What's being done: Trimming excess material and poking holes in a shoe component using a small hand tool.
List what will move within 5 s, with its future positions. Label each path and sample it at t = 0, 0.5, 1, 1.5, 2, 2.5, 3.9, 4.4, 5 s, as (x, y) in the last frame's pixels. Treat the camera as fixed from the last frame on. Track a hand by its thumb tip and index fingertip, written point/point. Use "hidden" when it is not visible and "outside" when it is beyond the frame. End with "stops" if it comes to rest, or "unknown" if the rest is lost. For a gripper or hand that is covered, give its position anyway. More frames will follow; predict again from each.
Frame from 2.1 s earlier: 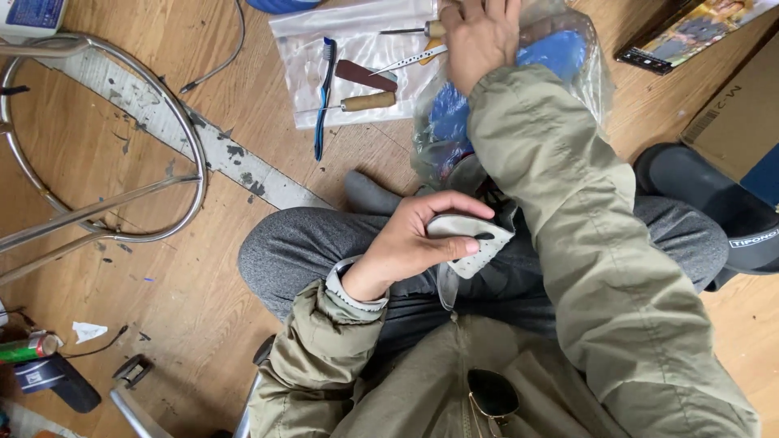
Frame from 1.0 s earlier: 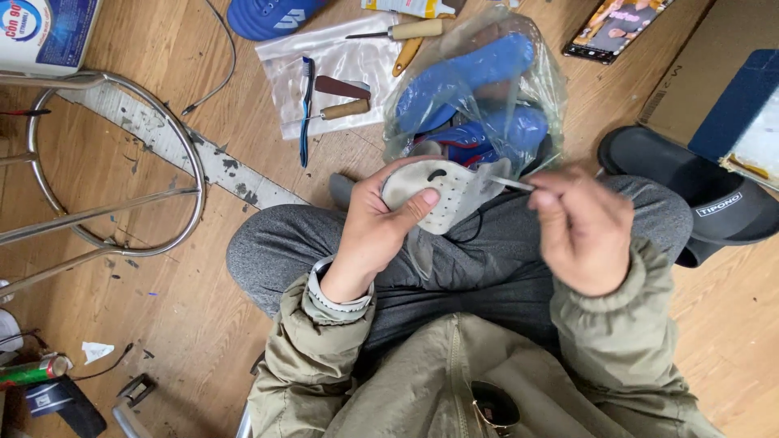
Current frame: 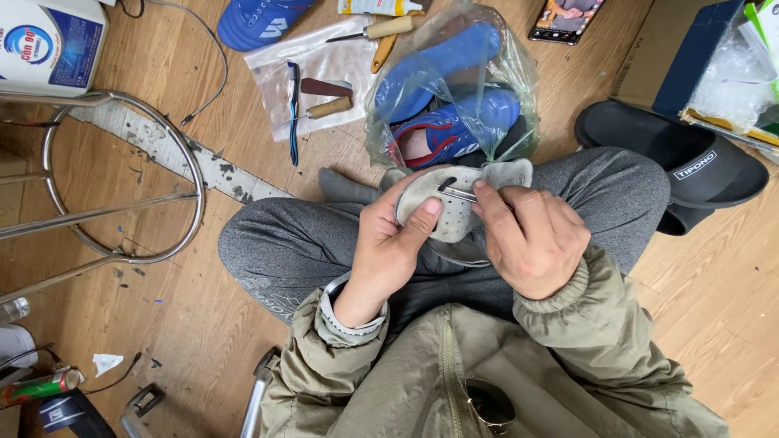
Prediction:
grey perforated insole with black lace: (460, 201) (463, 209) (458, 208) (453, 207) (461, 203) (458, 162) (438, 79) (437, 75) (448, 51)
metal tweezers: (463, 195) (472, 204) (467, 203) (467, 206) (478, 202) (472, 147) (454, 84) (453, 89) (477, 100)
left hand: (438, 206)/(443, 174) (448, 209)/(455, 178) (446, 208)/(454, 177) (445, 209)/(453, 176) (453, 204)/(464, 168) (449, 153)/(459, 133) (427, 77)/(440, 55) (425, 75)/(432, 57) (423, 88)/(411, 87)
right hand: (478, 200)/(473, 180) (481, 213)/(480, 194) (485, 213)/(474, 202) (485, 213)/(472, 203) (492, 210)/(480, 199) (494, 149)/(472, 138) (475, 83)/(468, 64) (471, 87)/(467, 71) (463, 92)/(471, 89)

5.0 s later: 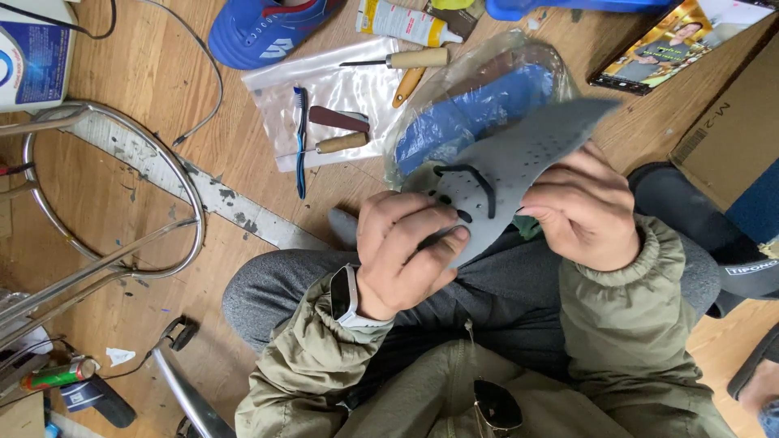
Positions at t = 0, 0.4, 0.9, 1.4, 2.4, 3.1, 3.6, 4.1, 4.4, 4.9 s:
grey perforated insole with black lace: (502, 170) (528, 179) (511, 154) (519, 144) (525, 154) (522, 142) (525, 139) (526, 140) stops
metal tweezers: (526, 212) (546, 192) (514, 200) (502, 202) (506, 197) stops
left hand: (469, 230)/(456, 234) (478, 222)/(458, 213) (477, 203)/(474, 171) (485, 210)/(484, 161) (487, 209)/(496, 168) (488, 203)/(495, 162) (490, 206)/(497, 162) (492, 206)/(499, 165) (492, 206)/(498, 166) (467, 202)/(490, 169)
right hand: (511, 203)/(521, 202) (544, 194)/(547, 180) (534, 217)/(532, 192) (523, 219)/(521, 196) (531, 193)/(526, 197) (526, 194)/(522, 203) (521, 193)/(525, 204) (523, 194)/(525, 203) (522, 199)/(524, 202) (516, 211)/(530, 195)

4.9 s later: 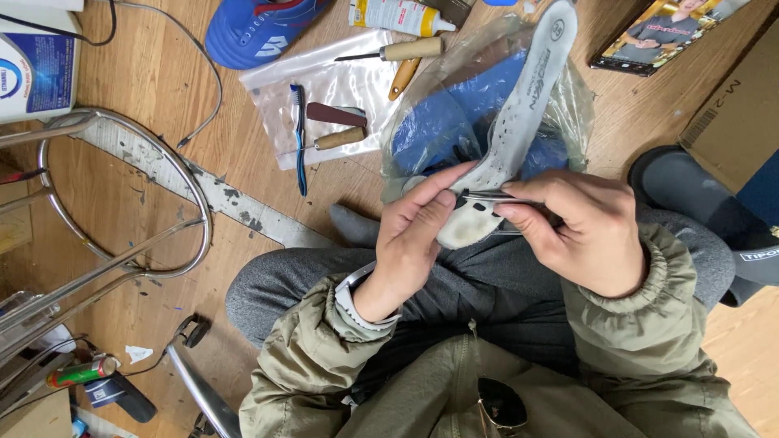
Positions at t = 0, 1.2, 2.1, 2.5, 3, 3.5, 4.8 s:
left hand: (451, 200)/(472, 166) (453, 210)/(476, 166) (453, 213)/(475, 169) (442, 199)/(466, 160) (431, 203)/(451, 163) (450, 208)/(474, 164) (450, 214)/(474, 172)
right hand: (500, 208)/(512, 191) (500, 208)/(512, 196) (496, 207)/(508, 200) (499, 195)/(494, 195) (505, 200)/(495, 197) (513, 202)/(505, 194) (501, 209)/(510, 195)

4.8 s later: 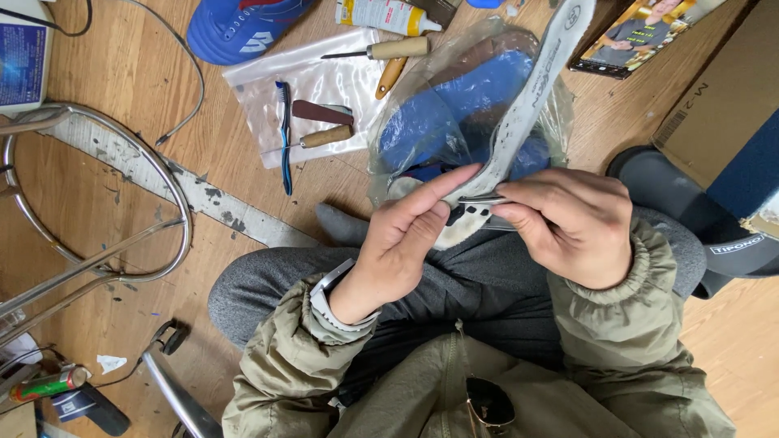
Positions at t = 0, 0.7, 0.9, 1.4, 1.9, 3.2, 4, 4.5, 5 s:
grey perforated insole with black lace: (511, 134) (511, 135) (508, 132) (512, 132) (511, 134) (503, 142) (511, 154) (502, 146) (505, 148)
left hand: (444, 210)/(469, 168) (444, 206)/(468, 167) (443, 206)/(467, 163) (446, 205)/(470, 165) (447, 209)/(471, 168) (445, 209)/(471, 168) (443, 220)/(478, 182) (443, 210)/(474, 171) (442, 210)/(472, 172)
right hand: (494, 204)/(503, 190) (505, 184)/(512, 198) (495, 200)/(506, 183) (497, 199)/(506, 186) (499, 197)/(505, 186) (494, 211)/(498, 195) (492, 214)/(494, 208) (489, 202)/(492, 193) (487, 189)/(502, 187)

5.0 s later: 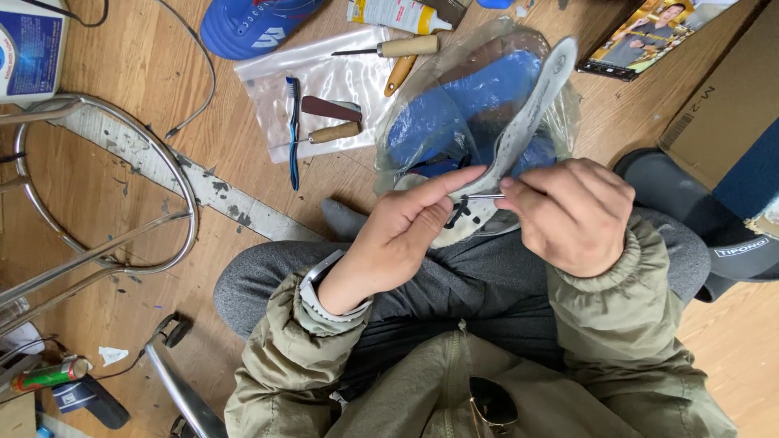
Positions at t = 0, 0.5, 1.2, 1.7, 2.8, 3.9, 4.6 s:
right hand: (493, 188)/(508, 186) (496, 199)/(501, 195) (507, 201)/(506, 203) (520, 182)/(532, 201) (502, 213)/(505, 204) (495, 193)/(510, 195) (494, 212)/(499, 209)

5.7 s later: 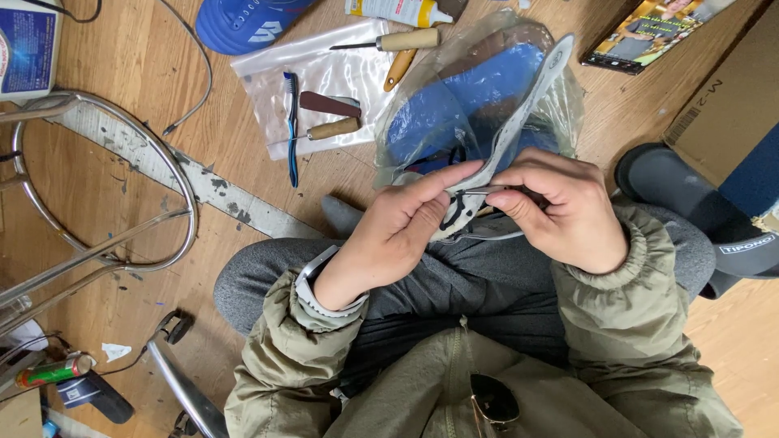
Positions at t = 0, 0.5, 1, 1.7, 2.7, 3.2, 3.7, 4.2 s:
grey perforated insole with black lace: (502, 146) (505, 151) (502, 153) (514, 157) stops
metal tweezers: (484, 190) (478, 206) (482, 216) (488, 205) (486, 199) (488, 201) (495, 198) (495, 212)
left hand: (444, 202)/(474, 167) (444, 202)/(477, 169) (444, 208)/(481, 168) (448, 218)/(489, 180) (446, 212)/(483, 174) (449, 210)/(484, 179) (446, 199)/(478, 171) (450, 207)/(486, 174)
right hand: (489, 195)/(495, 189) (497, 207)/(498, 205) (504, 220)/(492, 236) (511, 210)/(509, 225) (501, 194)/(511, 198) (509, 188)/(526, 206) (510, 208)/(504, 189) (516, 220)/(508, 200)

